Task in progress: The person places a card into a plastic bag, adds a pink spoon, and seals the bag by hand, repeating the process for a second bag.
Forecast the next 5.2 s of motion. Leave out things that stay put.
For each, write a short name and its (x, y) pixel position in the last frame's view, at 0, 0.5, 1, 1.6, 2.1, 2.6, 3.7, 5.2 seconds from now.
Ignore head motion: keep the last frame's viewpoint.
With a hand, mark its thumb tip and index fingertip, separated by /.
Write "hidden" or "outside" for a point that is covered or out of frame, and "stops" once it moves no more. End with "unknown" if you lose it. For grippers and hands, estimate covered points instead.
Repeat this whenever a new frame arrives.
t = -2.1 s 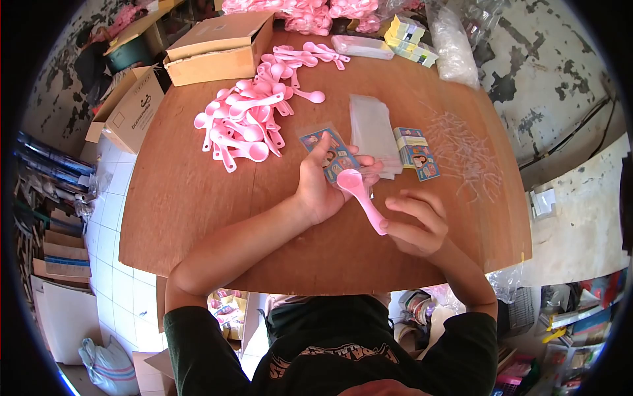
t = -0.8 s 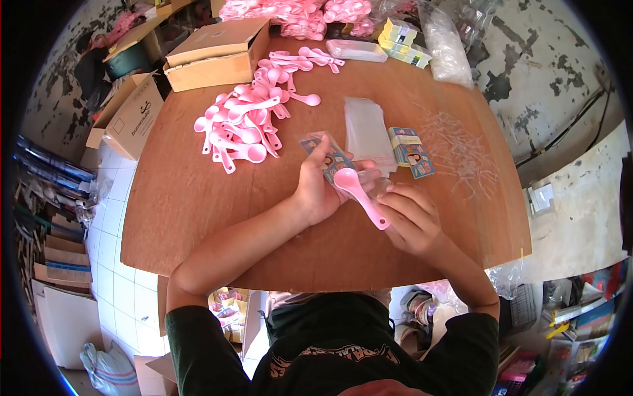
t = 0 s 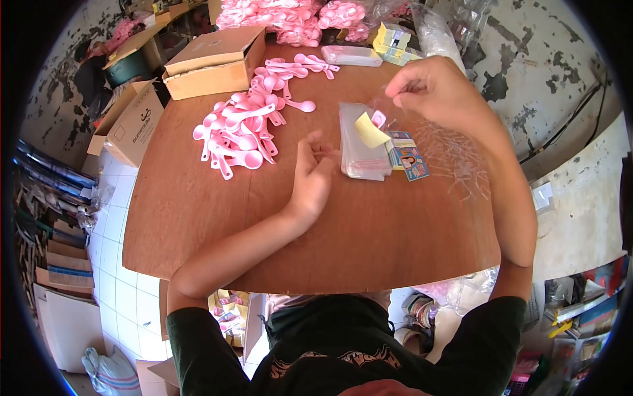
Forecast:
pink plastic spoon: (378, 121) (356, 200) (361, 217) (367, 238) (361, 220) (337, 221) (334, 221) (312, 267)
blue picture card with yellow back: (370, 132) (350, 225) (358, 234) (369, 245) (364, 232) (355, 239) (342, 250) (317, 294)
clear plastic bag: (375, 121) (367, 201) (373, 233) (370, 227) (369, 216) (351, 221) (342, 232) (321, 286)
left hand: (334, 149)/(320, 132) (362, 174)/(373, 165) (369, 234)/(368, 228) (354, 227)/(352, 204) (358, 207)/(356, 197) (345, 225)/(343, 197) (323, 218)/(327, 206) (308, 292)/(301, 266)
right hand: (400, 101)/(394, 94) (390, 157)/(385, 153) (389, 211)/(399, 210) (487, 140)/(488, 140) (485, 148)/(480, 134) (362, 225)/(357, 213) (364, 220)/(358, 203) (365, 254)/(362, 239)

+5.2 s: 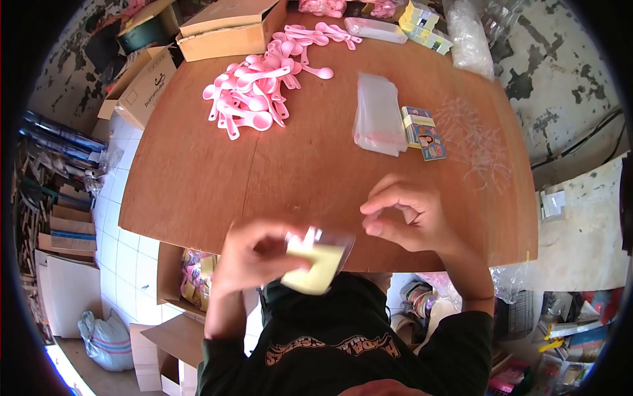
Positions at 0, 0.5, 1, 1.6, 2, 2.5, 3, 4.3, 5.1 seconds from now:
blue picture card with yellow back: (430, 143) (430, 143) (430, 143) (430, 143) (430, 143) (430, 143) (426, 139) (375, 174) (336, 195)
clear plastic bag: hidden hidden hidden (376, 114) (377, 114) (317, 188) (313, 187) (282, 179) (288, 182)
left hand: (304, 265)/(299, 236) (259, 310)/(261, 297) (329, 280)/(342, 268) (359, 263)/(369, 252) (347, 213)/(363, 193) (340, 200)/(337, 176) (336, 199)/(331, 172) (308, 178)/(297, 157) (319, 183)/(306, 157)
right hand: (372, 230)/(370, 212) (378, 157)/(386, 132) (393, 134)/(394, 122) (387, 135)/(390, 133) (389, 156)/(386, 151) (406, 178)/(416, 165) (429, 158)/(439, 134) (401, 191)/(399, 185) (362, 218)/(362, 208)

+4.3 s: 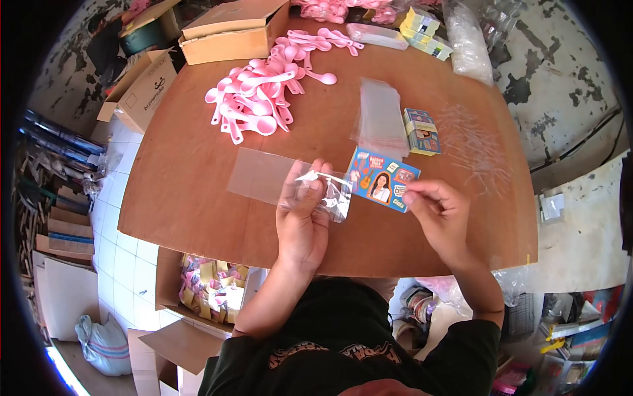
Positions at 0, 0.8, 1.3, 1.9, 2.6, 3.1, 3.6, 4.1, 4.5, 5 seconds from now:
pink plastic spoon: (321, 77) (321, 77) (321, 77) (321, 77) (321, 77) (321, 77) (316, 76) (310, 71) (360, 102) (379, 242)
blue picture card with yellow back: (382, 179) (342, 201) (327, 195) (336, 209) (329, 206) (304, 203) (266, 198) (265, 194) (267, 194) (281, 198)
clear plastic bag: (289, 184) (295, 187) (310, 190) (334, 208) (336, 210) (314, 209) (301, 216) (302, 212) (306, 209) (315, 209)
left hand: (316, 183)/(303, 162) (327, 188)/(314, 162) (352, 201)/(343, 174) (317, 193)/(323, 168) (319, 199)/(294, 161) (306, 194)/(306, 169) (260, 181)/(270, 168) (265, 179)/(272, 166) (257, 174)/(267, 165) (265, 176)/(273, 167)
right hand: (409, 196)/(406, 190) (369, 223)/(370, 213) (367, 213)/(370, 199) (363, 215)/(356, 202) (362, 215)/(357, 214) (356, 201)/(359, 185) (323, 77)/(324, 71) (316, 70)/(312, 66) (361, 98)/(357, 87) (411, 267)/(420, 272)

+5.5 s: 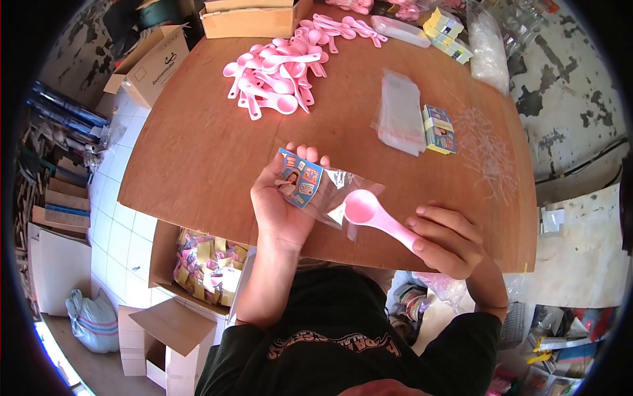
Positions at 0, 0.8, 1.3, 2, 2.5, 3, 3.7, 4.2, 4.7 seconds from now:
pink plastic spoon: (382, 220) (370, 215) (370, 213) (446, 147) (433, 186) (427, 232) (427, 243) (409, 211) (414, 196)
blue picture card with yellow back: (298, 178) (309, 176) (325, 184) (433, 178) (421, 207) (404, 243) (405, 252) (392, 224) (396, 214)
clear plastic bag: (326, 192) (327, 192) (341, 197) (446, 158) (430, 171) (426, 206) (432, 223) (409, 193) (407, 189)
left hand: (280, 156)/(293, 147) (295, 154)/(311, 143) (303, 153)/(319, 147) (307, 168)/(292, 135) (405, 188)/(391, 142) (406, 180)/(415, 170) (415, 213)/(423, 193) (383, 183)/(384, 157) (380, 174)/(387, 171)
right hand: (411, 242)/(418, 241) (398, 228)/(382, 219) (392, 227)/(399, 223) (463, 134)/(460, 113) (448, 148)/(444, 143) (446, 181)/(454, 171) (468, 182)/(465, 186) (501, 180)/(501, 176) (454, 189)/(454, 170)

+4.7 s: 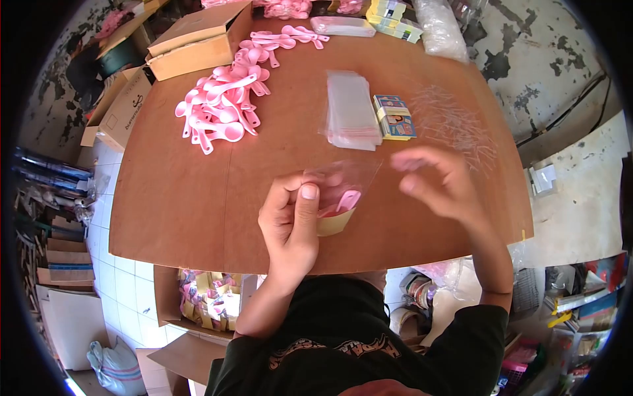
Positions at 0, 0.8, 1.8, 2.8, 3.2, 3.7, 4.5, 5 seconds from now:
pink plastic spoon: (346, 202) (336, 196) (326, 194) (327, 205) (296, 297) hidden hidden hidden
blue picture card with yellow back: (334, 223) (325, 223) (316, 225) (315, 239) (275, 311) hidden hidden hidden
clear plastic bag: (341, 195) (327, 198) (317, 212) (314, 228) (282, 306) hidden hidden hidden
blue picture card with yellow back: (395, 117) (395, 117) (395, 117) (395, 117) (395, 117) (395, 117) (391, 116) (371, 153)
clear plastic bag: hidden hidden hidden hidden hidden hidden (278, 196) (251, 192)
left hand: (307, 188)/(318, 181) (338, 211)/(321, 173) (283, 195)/(297, 184) (314, 225)/(307, 200) (277, 310)/(282, 292) (279, 331)/(293, 312) (297, 198)/(295, 175) (279, 187)/(266, 164)
right hand: (403, 180)/(400, 159) (344, 188)/(336, 182) (344, 192)/(332, 190) (334, 227)/(329, 196) (342, 214)/(331, 196) (344, 151)/(346, 126) (406, 141)/(403, 125) (400, 154)/(398, 145)

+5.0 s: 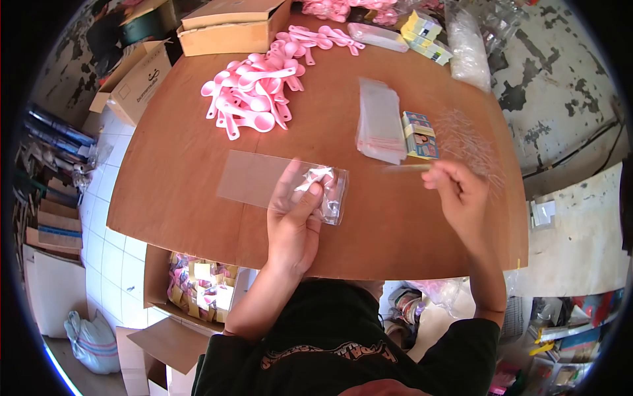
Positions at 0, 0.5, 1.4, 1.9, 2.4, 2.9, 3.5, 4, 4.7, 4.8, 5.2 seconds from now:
blue picture card with yellow back: (408, 168) (362, 195) (363, 203) (356, 221) (341, 200) (328, 196) (321, 206) (321, 206) (311, 201) (309, 199) (238, 191)
clear plastic bag: (283, 187) (280, 186) (292, 189) (304, 181) (315, 188) (313, 191) (309, 198) (317, 206) (319, 207) (315, 206) (265, 195)
left hand: (316, 187)/(301, 161) (309, 184)/(303, 161) (307, 183)/(311, 161) (329, 189)/(329, 160) (343, 195)/(345, 177) (353, 208)/(353, 188) (305, 188)/(316, 166) (298, 190)/(296, 159) (317, 193)/(322, 171) (314, 191)/(321, 172) (233, 182)/(236, 161)
right hand: (433, 173)/(432, 165) (381, 231)/(384, 220) (381, 239)/(378, 234) (383, 246)/(378, 246) (379, 230)/(385, 216) (366, 214)/(373, 192) (355, 221)/(349, 206) (355, 217)/(347, 208) (352, 210)/(351, 194) (344, 221)/(332, 213) (330, 168)/(327, 158)

